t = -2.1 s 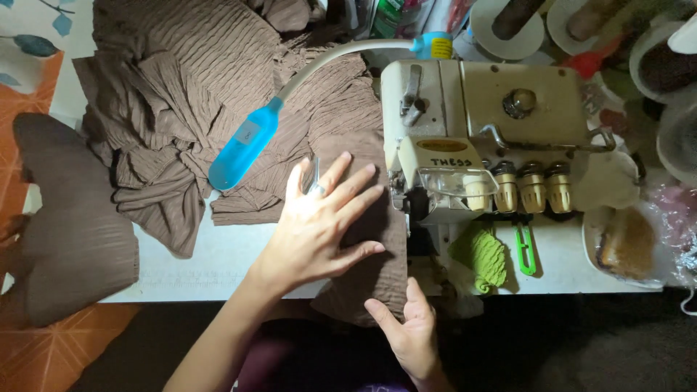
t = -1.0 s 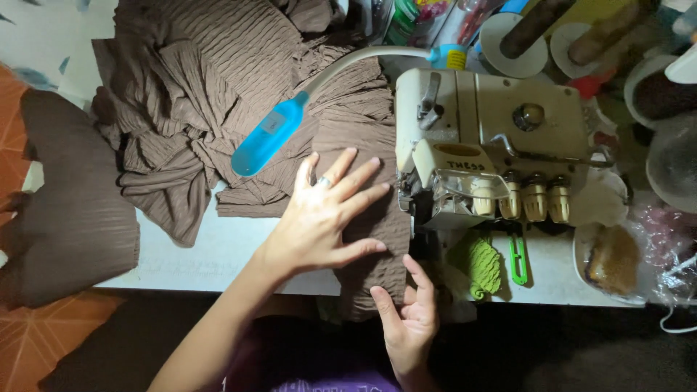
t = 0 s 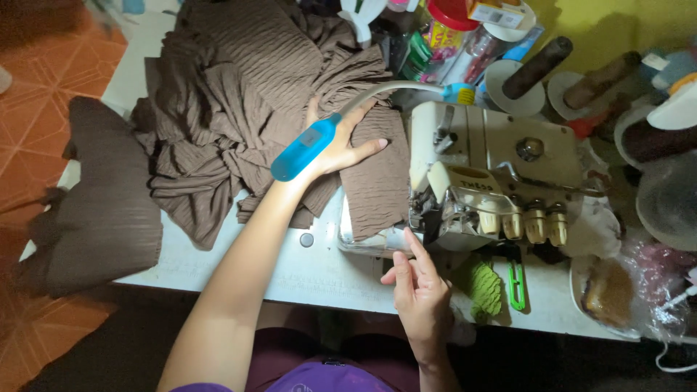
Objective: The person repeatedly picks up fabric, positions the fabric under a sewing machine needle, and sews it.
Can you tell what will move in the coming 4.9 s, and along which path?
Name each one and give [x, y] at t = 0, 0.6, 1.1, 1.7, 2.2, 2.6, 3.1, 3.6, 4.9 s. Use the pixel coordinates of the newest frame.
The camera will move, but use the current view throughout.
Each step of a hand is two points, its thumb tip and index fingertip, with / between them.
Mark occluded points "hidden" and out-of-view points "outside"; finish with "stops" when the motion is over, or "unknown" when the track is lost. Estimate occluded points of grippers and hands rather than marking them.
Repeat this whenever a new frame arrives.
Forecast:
brown crinkled fabric piece: hidden [112, 206] [187, 267] [405, 280] [389, 289] [376, 280] [384, 249] [385, 243] [384, 210]
left hand: [381, 143]/[372, 103] [160, 266]/[121, 262] [271, 320]/[271, 322] [371, 300]/[398, 277] [385, 269]/[391, 268] [409, 222]/[391, 217] [403, 191]/[394, 186] [398, 232]/[398, 186] [399, 218]/[396, 165]
right hand: [397, 259]/[405, 232] [377, 294]/[375, 265] [317, 343]/[351, 290] [423, 262]/[399, 251] [425, 286]/[395, 275] [381, 311]/[366, 294] [394, 290]/[383, 267] [378, 301]/[374, 282] [396, 276]/[411, 252]

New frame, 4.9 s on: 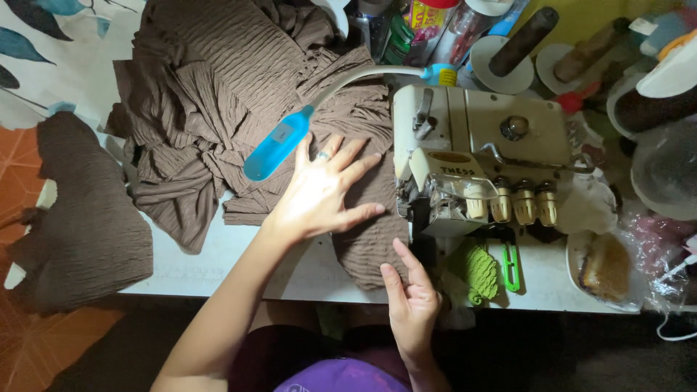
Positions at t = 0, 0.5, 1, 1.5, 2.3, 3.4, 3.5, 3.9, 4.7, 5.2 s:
brown crinkled fabric piece: [368, 201] [362, 175] [363, 150] [363, 150] [363, 150] [363, 150] [363, 150] [363, 150] hidden hidden
brown crinkled fabric piece: hidden hidden hidden [75, 224] [354, 273] [374, 246] [377, 244] [369, 234] [362, 221] [369, 213]
left hand: [382, 209]/[377, 155] [372, 149]/[364, 101] [288, 168]/[284, 153] [97, 267]/[105, 272] outside [382, 243]/[391, 203] [382, 238]/[391, 197] [385, 202]/[381, 152] [331, 160]/[335, 148] [379, 245]/[374, 185]
right hand: [385, 268]/[399, 242] [389, 244]/[391, 217] [376, 291]/[377, 255] [342, 307]/[333, 280] [364, 231]/[342, 218] [370, 300]/[359, 282] [370, 303]/[362, 285] [367, 308]/[364, 292] [372, 298]/[400, 265] [383, 274]/[398, 247]

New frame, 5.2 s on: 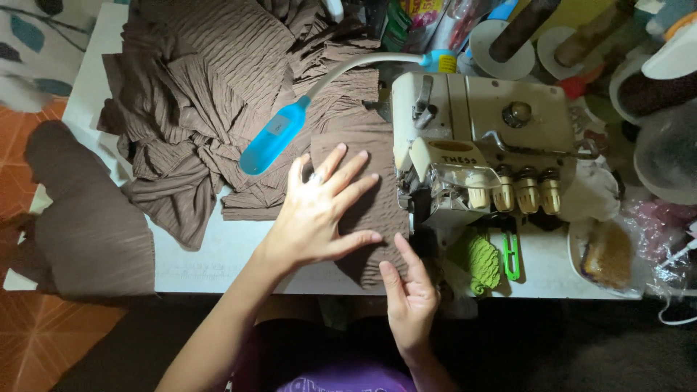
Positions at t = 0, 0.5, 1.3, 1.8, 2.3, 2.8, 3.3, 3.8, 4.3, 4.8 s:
brown crinkled fabric piece: [368, 207] [363, 172] [357, 157] stops
brown crinkled fabric piece: hidden hidden [63, 228] [168, 257] [409, 357] [395, 352] [387, 240] [383, 253] [369, 251] [368, 242]
left hand: [379, 238]/[373, 178] [373, 176]/[360, 121] [70, 264]/[79, 266] [269, 320]/[261, 337] [363, 341]/[355, 336] [397, 351]/[381, 332] [375, 276]/[374, 259] [385, 242]/[385, 210] [379, 203]/[356, 208] [384, 188]/[364, 192]
right hand: [384, 267]/[398, 239] [394, 239]/[397, 211] [347, 283]/[339, 259] [274, 257]/[221, 290] outside/[343, 383] [383, 361]/[385, 318] [400, 229]/[374, 226] [378, 267]/[363, 250] [366, 276]/[360, 250] [371, 272]/[367, 253]

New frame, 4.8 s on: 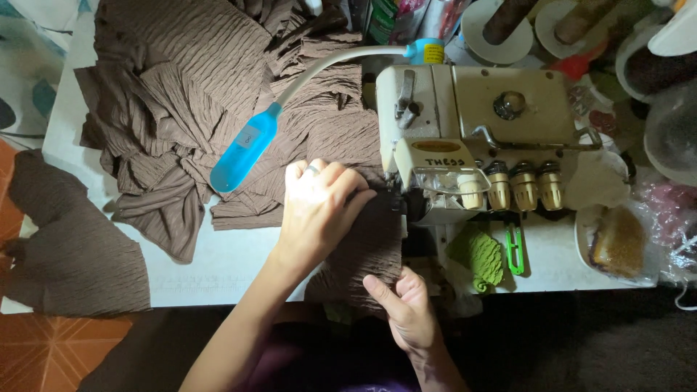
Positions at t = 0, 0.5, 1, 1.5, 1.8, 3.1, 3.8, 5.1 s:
brown crinkled fabric piece: [359, 250] [362, 224] [352, 211] [362, 199] [364, 200] [361, 156] stops
stack of brown fabric pieces: [74, 248] [74, 248] [74, 248] [74, 248] [74, 248] [55, 283] [79, 240] [110, 260]
left hand: [375, 192]/[354, 197] [378, 236]/[378, 183] [365, 163]/[355, 113] [382, 256]/[377, 214] [377, 229]/[370, 169] [127, 222]/[67, 220] [277, 357]/[270, 319] [34, 244]/[37, 248]
right hand: [367, 279]/[362, 259] [367, 287]/[367, 270] [368, 288]/[373, 261] [381, 284]/[399, 253] [378, 265]/[392, 234] [345, 302]/[335, 274] [160, 282]/[142, 238] [170, 281]/[157, 237]

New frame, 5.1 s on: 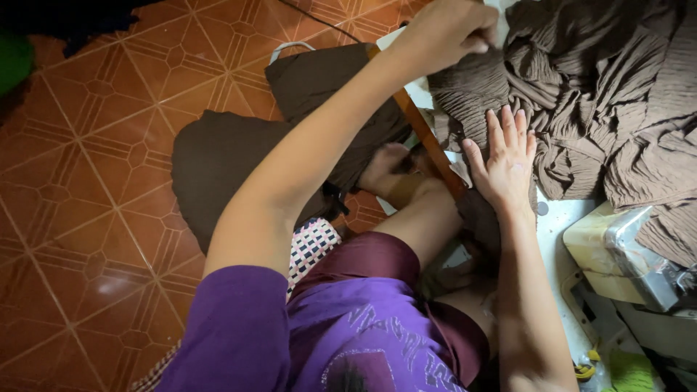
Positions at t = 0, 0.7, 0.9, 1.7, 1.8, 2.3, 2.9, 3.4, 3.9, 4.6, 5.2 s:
stack of brown fabric pieces: [470, 93] [461, 76] [462, 72] [456, 49] [456, 44] [465, 46] [489, 50] stops
brown crinkled fabric piece: hidden hidden hidden hidden hidden hidden [572, 166] [608, 284] [608, 271] [603, 279] [629, 257]
brown crinkled fabric piece: hidden hidden hidden [313, 181] [314, 186] [350, 147] [526, 110] outside outside stops
left hand: [490, 40]/[493, 45] [424, 50]/[422, 54] [378, 38]/[381, 28] [290, 174]/[295, 188] [294, 181]/[297, 192] [340, 144]/[327, 149] [493, 53]/[489, 43] [642, 240]/[657, 223] [644, 312]/[685, 290] [673, 283]/outside outside
right hand: [467, 143]/[492, 113] [469, 142]/[493, 113] [469, 140]/[493, 111] [464, 133]/[487, 103] [465, 132]/[487, 102] [464, 126]/[495, 99] [588, 160]/[578, 135] [660, 304]/[672, 284] [590, 311]/[589, 289] [575, 309]/[583, 296] [575, 301]/[589, 292]

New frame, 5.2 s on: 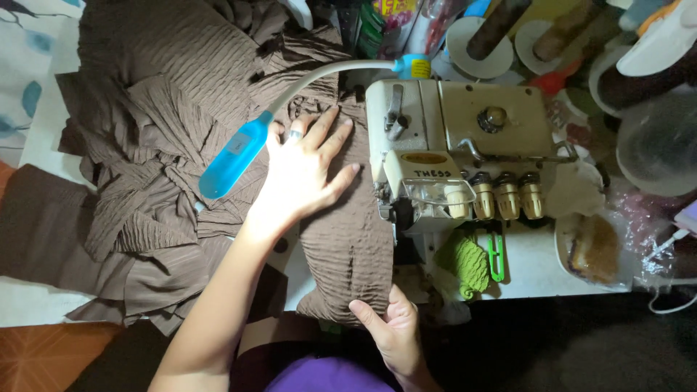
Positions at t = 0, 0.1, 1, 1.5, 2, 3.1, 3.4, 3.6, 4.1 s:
brown crinkled fabric piece: [348, 223] [348, 222] [350, 207] [342, 179] [335, 150] [335, 179] stops
brown crinkled fabric piece: hidden hidden hidden hidden hidden [147, 243] [165, 270] [285, 308] [354, 259]
left hand: [359, 170]/[349, 125] [354, 160]/[345, 123] [364, 210]/[357, 160] [354, 146]/[341, 105] [309, 78]/[298, 21] [142, 234]/[150, 211] [255, 278]/[268, 264] [335, 349]/[344, 333] [340, 306]/[345, 289]
right hand: [352, 303]/[357, 278] [352, 303]/[356, 279] [368, 276]/[382, 246] [374, 248]/[374, 219] [355, 291]/[350, 265] [317, 348]/[304, 333] [317, 338]/[257, 323] [342, 281]/[288, 277] [368, 267]/[390, 224]

